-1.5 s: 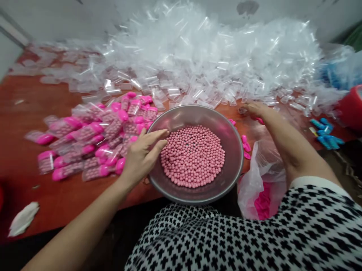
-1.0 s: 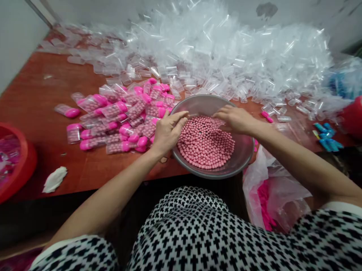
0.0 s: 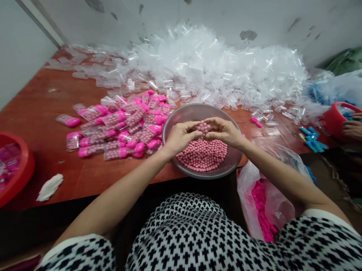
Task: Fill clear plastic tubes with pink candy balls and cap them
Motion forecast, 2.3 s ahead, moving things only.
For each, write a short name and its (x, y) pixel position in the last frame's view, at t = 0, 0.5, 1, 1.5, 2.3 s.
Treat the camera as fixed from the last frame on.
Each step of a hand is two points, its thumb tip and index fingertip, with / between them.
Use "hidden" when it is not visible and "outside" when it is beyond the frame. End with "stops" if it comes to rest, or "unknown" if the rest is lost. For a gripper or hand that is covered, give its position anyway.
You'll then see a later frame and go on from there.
clear plastic tube: (204, 129) (208, 135) (209, 140) (210, 139) (200, 129)
left hand: (205, 134)/(206, 124) (211, 139)/(209, 131) (210, 141)/(209, 136) (213, 140)/(209, 137) (204, 122)/(202, 126)
right hand: (206, 137)/(201, 123) (211, 141)/(209, 134) (211, 144)/(211, 144) (214, 146)/(213, 144) (230, 117)/(230, 116)

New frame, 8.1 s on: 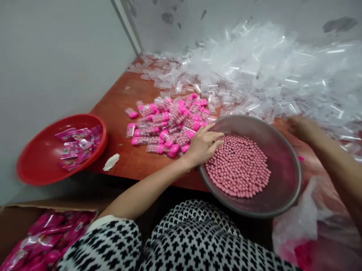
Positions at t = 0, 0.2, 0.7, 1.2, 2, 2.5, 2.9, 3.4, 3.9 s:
clear plastic tube: (284, 123) (251, 132) (237, 146) (216, 147) (256, 156) (249, 158) (247, 152) stops
pink plastic cap: hidden hidden hidden hidden hidden hidden hidden (281, 152) (330, 141)
left hand: (220, 140)/(224, 135) (218, 137)/(223, 132) (220, 139)/(225, 137) (214, 134)/(222, 128) (261, 164)/(256, 154) (253, 164)/(246, 154) (258, 155)/(246, 146) (261, 160)/(245, 150) (257, 157)/(247, 150)
right hand: (281, 115)/(281, 119) (257, 136)/(251, 129) (243, 147)/(239, 144) (219, 154)/(213, 146) (258, 163)/(254, 151) (247, 165)/(248, 164) (297, 142)/(293, 141) (284, 151)/(279, 146) (317, 142)/(316, 142)

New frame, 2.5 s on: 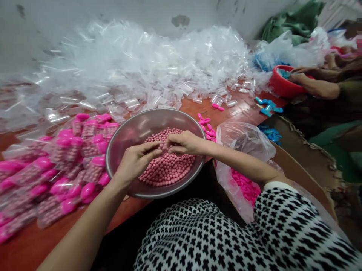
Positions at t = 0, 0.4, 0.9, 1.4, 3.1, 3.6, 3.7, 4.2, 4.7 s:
clear plastic tube: (165, 147) (154, 148) (154, 153) (155, 151) hidden hidden hidden hidden (163, 151)
pink plastic cap: hidden hidden (198, 124) (207, 102) (149, 141) (151, 150) (154, 154) (157, 150) (163, 149)
left hand: (166, 150)/(163, 145) (160, 142)/(157, 139) (164, 144)/(158, 142) (160, 144)/(158, 142) unknown
right hand: (168, 153)/(169, 151) (199, 112)/(198, 112) (199, 123)/(195, 121) (201, 107)/(203, 107) (149, 146)/(144, 140) (153, 152)/(149, 147) (155, 155)/(151, 152) (159, 152)/(152, 153) (162, 154)/(151, 155)

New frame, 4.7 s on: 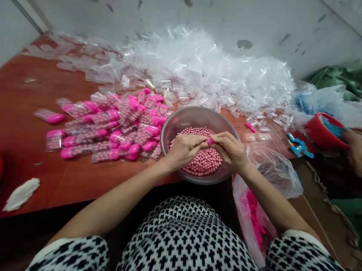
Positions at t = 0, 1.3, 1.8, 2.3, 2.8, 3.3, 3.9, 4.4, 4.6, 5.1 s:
clear plastic tube: (204, 144) (201, 141) (182, 130) (161, 124) (138, 118) stops
pink plastic cap: (211, 142) (209, 137) (188, 122) (166, 116) (143, 110) stops
clear plastic tube: hidden hidden hidden hidden (224, 123) (210, 127) (190, 148) (206, 131) (208, 135) (201, 135)
left hand: (209, 142)/(211, 144) (207, 138)/(208, 135) (192, 120)/(191, 117) (170, 111)/(169, 100) (214, 130)/(220, 117) (211, 139)/(211, 133) (185, 130)/(189, 125) (209, 138)/(208, 130) (212, 140)/(209, 134) (208, 137)/(200, 132)
right hand: (213, 145)/(209, 141) (212, 132)/(205, 137) (225, 110)/(211, 117) unknown

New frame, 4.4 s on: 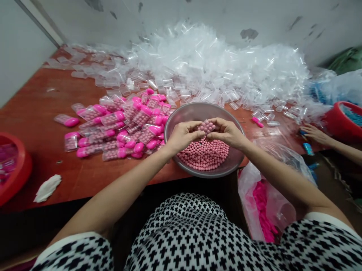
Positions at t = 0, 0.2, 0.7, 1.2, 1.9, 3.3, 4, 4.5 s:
clear plastic tube: (206, 127) (207, 131) (193, 132) (186, 130) (207, 130) (202, 137) stops
pink plastic cap: hidden hidden (248, 125) (240, 124) (222, 127) (211, 136) (207, 133) (207, 131)
left hand: (209, 134)/(208, 126) (212, 136)/(210, 130) (208, 133)/(201, 129) (204, 127)/(201, 124) (214, 132)/(212, 129) (204, 140)/(207, 134) (201, 136)/(205, 133) (200, 134)/(205, 130)
right hand: (207, 138)/(205, 124) (212, 138)/(210, 126) (216, 142)/(213, 135) (238, 128)/(240, 127) (219, 131)/(218, 123) (220, 134)/(207, 129) (205, 125)/(200, 131) (204, 119)/(196, 128)

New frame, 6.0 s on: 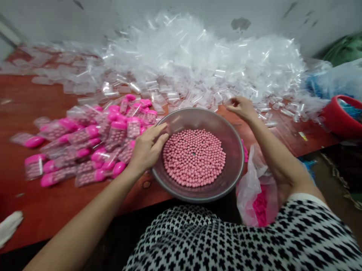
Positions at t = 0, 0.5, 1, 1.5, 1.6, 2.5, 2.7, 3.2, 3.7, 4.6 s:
clear plastic tube: (228, 103) (176, 151) (195, 146) (202, 150) (202, 150) (195, 146) (194, 147) (194, 149) (191, 154) (195, 155)
pink plastic cap: (254, 124) (254, 124) (254, 124) (254, 124) (254, 124) (249, 121) (253, 122) (202, 145) (198, 151) (204, 152)
left hand: (168, 135)/(170, 125) (165, 136)/(171, 126) (198, 154)/(200, 144) (208, 160)/(202, 147) (207, 160)/(202, 147) (199, 147)/(193, 141) (201, 147)/(195, 141) (201, 156)/(201, 144) (196, 155)/(200, 150) (197, 155)/(199, 148)
right hand: (227, 109)/(228, 106) (181, 158)/(176, 155) (193, 154)/(194, 147) (204, 158)/(203, 150) (203, 158)/(204, 153) (247, 125)/(248, 120) (251, 123)/(251, 122) (203, 148)/(198, 140) (201, 157)/(193, 151) (206, 153)/(198, 153)

